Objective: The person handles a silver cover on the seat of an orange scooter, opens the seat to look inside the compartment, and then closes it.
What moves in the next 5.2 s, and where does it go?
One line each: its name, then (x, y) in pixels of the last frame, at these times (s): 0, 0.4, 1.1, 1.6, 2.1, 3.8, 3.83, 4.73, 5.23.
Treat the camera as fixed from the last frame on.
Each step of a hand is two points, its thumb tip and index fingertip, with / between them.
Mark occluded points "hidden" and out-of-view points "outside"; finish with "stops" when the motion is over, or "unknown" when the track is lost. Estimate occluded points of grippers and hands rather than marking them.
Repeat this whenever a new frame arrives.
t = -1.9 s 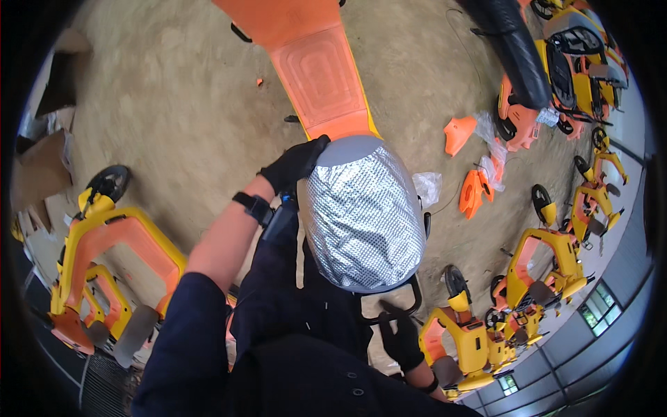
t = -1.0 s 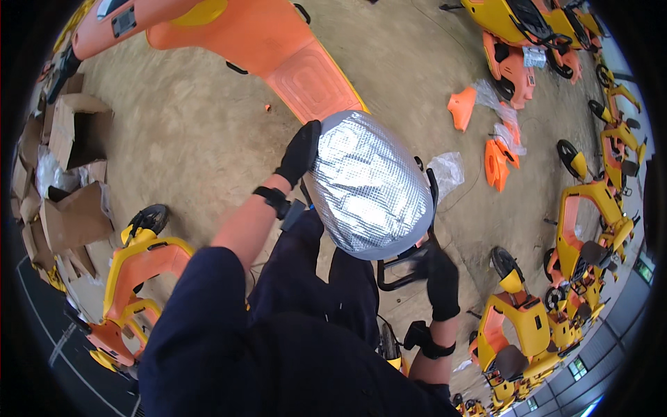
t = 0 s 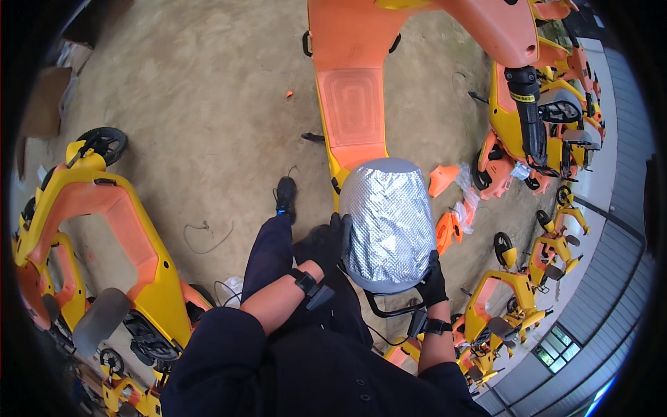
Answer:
scooter seat with silver and grey cover: (387, 225) (414, 206) (416, 150) (411, 146) (424, 153) stops
left hand: (344, 228)/(341, 214) (340, 194)/(353, 191) (350, 170)/(353, 174) (335, 158)/(336, 162) (395, 182)/(403, 188) (372, 175)/(376, 170) (371, 175)/(376, 170) (379, 197)/(377, 191) (342, 186)/(344, 182)
right hand: (437, 256)/(427, 253) (479, 218)/(460, 207) (420, 171)/(421, 165) (429, 161)/(417, 152) (365, 186)/(368, 178) (391, 211)/(387, 199) (391, 211)/(388, 199) (377, 185)/(377, 173) (456, 174)/(443, 166)

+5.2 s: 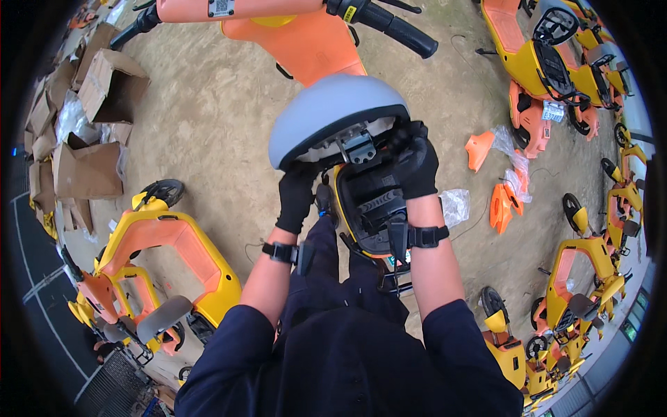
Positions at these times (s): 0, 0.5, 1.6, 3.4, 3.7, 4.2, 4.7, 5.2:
left hand: (315, 175)/(316, 172) (354, 163)/(356, 158) (344, 163)/(345, 178) (299, 183)/(308, 179) (319, 189)/(321, 186) (335, 171)/(350, 170) (359, 179)/(361, 161) (357, 174)/(369, 167)
right hand: (421, 129)/(403, 127) (372, 164)/(361, 165) (355, 177)/(353, 170) (448, 134)/(445, 131) (396, 165)/(393, 159) (400, 146)/(401, 139) (386, 140)/(388, 132) (339, 215)/(339, 213)

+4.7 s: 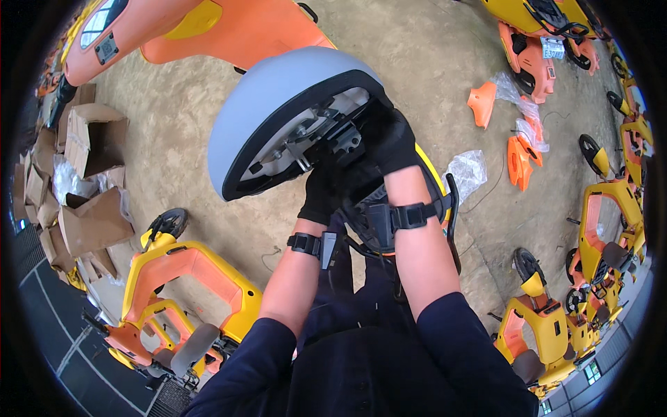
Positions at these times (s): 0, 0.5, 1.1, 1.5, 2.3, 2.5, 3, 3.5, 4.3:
left hand: (345, 172)/(342, 151) (336, 172)/(350, 157) (372, 187)/(361, 158) (352, 190)/(348, 164) (336, 173)/(346, 172) (340, 189)/(342, 183) (347, 189)/(345, 165) (338, 205)/(340, 190) (334, 168)/(351, 159)
right hand: (364, 119)/(365, 109) (335, 216)/(335, 213) (332, 171)/(338, 167) (346, 183)/(334, 169) (367, 188)/(362, 178) (356, 151)/(362, 149) (343, 172)/(338, 170) (367, 163)/(361, 155) (380, 163)/(376, 142)

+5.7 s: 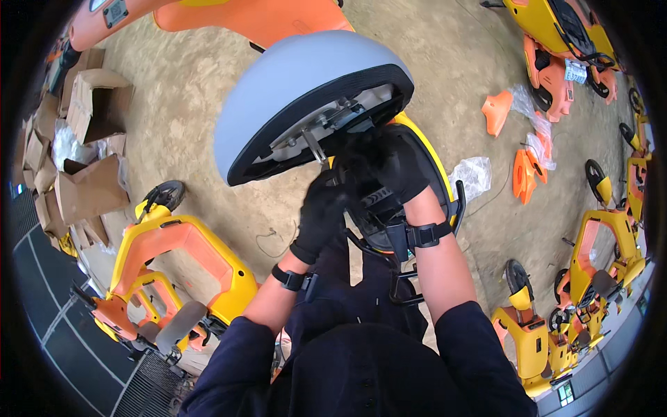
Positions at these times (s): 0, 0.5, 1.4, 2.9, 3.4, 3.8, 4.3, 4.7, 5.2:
left hand: (343, 199)/(342, 193) (358, 159)/(350, 139) (357, 163)/(354, 137) (370, 177)/(372, 147) (354, 168)/(363, 148) (355, 162)/(363, 143) (368, 168)/(371, 150) (359, 171)/(366, 156) (322, 158)/(336, 154)
right hand: (365, 159)/(363, 144) (366, 159)/(364, 148) (369, 161)/(375, 145) (377, 197)/(369, 189) (356, 178)/(353, 162) (368, 167)/(364, 149) (381, 160)/(381, 149) (392, 144)/(389, 129) (355, 152)/(354, 136)

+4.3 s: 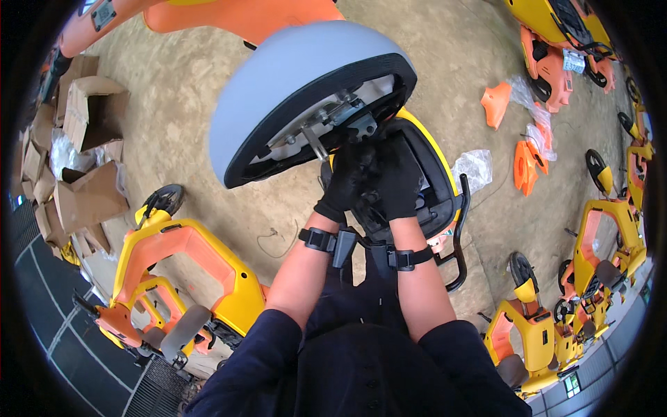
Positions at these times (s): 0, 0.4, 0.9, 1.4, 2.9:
left hand: (369, 165)/(372, 146) (361, 168)/(367, 152) (322, 155)/(337, 151) (277, 241)/(277, 236) (201, 250)/(202, 242)
right hand: (382, 155)/(382, 145) (393, 139)/(390, 124) (356, 148)/(354, 132) (417, 198)/(419, 184) (218, 195)/(227, 192)

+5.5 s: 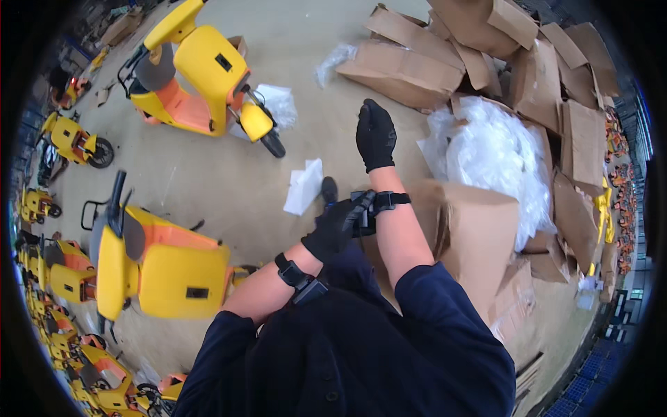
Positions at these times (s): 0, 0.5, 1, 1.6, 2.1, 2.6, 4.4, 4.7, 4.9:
left hand: (365, 202)/(377, 198) (363, 35)/(376, 45) outside outside (282, 11)/(277, 14) outside outside outside outside
right hand: (365, 110)/(367, 105) (377, 3)/(375, 2) outside outside (384, 15)/(382, 19) (391, 1)/(388, 2) outside/(454, 2) outside (463, 2)/(462, 4)

